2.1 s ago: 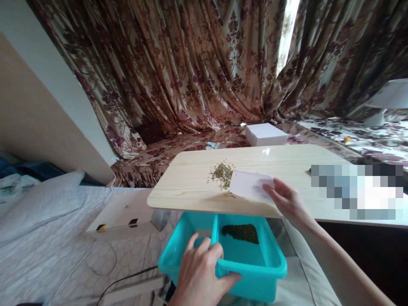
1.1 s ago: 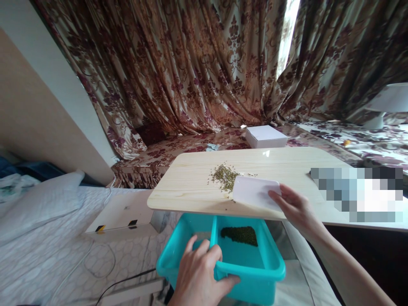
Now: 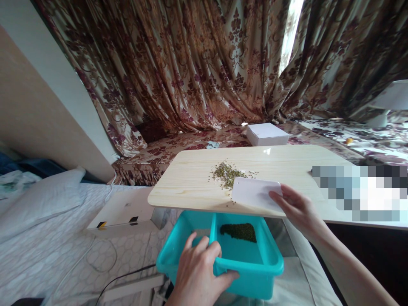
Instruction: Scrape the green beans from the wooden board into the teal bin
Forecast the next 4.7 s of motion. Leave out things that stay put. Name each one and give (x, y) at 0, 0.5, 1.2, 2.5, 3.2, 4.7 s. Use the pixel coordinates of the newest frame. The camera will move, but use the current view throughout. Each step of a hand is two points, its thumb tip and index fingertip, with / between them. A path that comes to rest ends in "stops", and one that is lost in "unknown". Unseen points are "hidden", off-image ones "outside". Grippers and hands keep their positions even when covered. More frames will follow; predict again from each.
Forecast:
white plastic scraper: (256, 193) (259, 196) (254, 190) (256, 194) (256, 195) (250, 199)
teal two-compartment bin: (221, 252) (220, 251) (219, 251) (219, 251) (219, 251) (213, 249)
right hand: (269, 192)/(264, 191) (271, 195)/(266, 193) (265, 189)/(266, 193) (267, 194)/(269, 198) (267, 194)/(269, 198) (261, 196)/(257, 195)

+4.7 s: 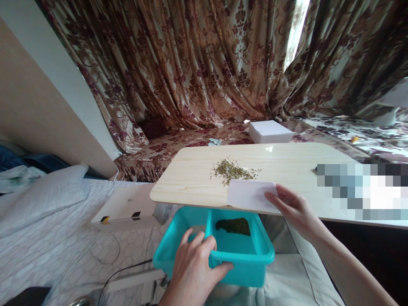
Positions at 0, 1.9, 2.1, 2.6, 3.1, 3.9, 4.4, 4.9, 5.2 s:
white plastic scraper: (252, 196) (288, 179) (283, 183) (284, 181) (276, 175) (274, 175) (271, 174) (269, 176) (267, 175)
teal two-compartment bin: (214, 245) (224, 242) (224, 242) (225, 239) (221, 239) (220, 242) stops
left hand: (222, 260)/(215, 257) (227, 263)/(223, 257) (230, 260)/(225, 255) (232, 260)/(228, 254) (227, 259)/(223, 254) (225, 254)/(221, 250) (225, 252)/(221, 247) (223, 255)/(219, 249) (220, 253)/(219, 247)
right hand: (264, 193)/(259, 192) (301, 180)/(299, 181) (297, 184)/(297, 187) (296, 185)/(294, 180) (289, 176)/(289, 172) (285, 176)/(283, 171) (283, 174)/(281, 170) (280, 175)/(278, 170) (280, 176)/(279, 171)

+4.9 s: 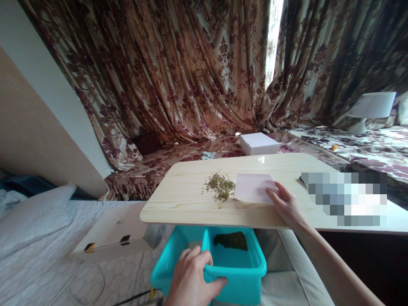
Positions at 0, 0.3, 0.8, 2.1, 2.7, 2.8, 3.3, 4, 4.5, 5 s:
white plastic scraper: (256, 188) (254, 188) (254, 187) (258, 188) (256, 189) (255, 190) (253, 192) (252, 189) (248, 188) (247, 189)
right hand: (265, 187)/(264, 182) (265, 188)/(265, 183) (262, 187)/(261, 183) (268, 188)/(267, 183) (266, 188)/(264, 184) (265, 189)/(264, 184) (263, 189)/(263, 184) (260, 188)/(261, 184) (256, 186)/(256, 182) (256, 188)/(255, 184)

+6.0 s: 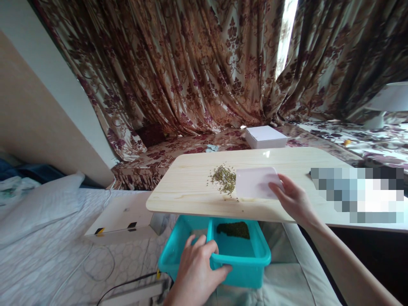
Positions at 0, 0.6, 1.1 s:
white plastic scraper: (258, 183) (259, 184) (258, 193)
right hand: (266, 181)/(265, 178) (268, 184)/(267, 179) (271, 193)/(267, 189)

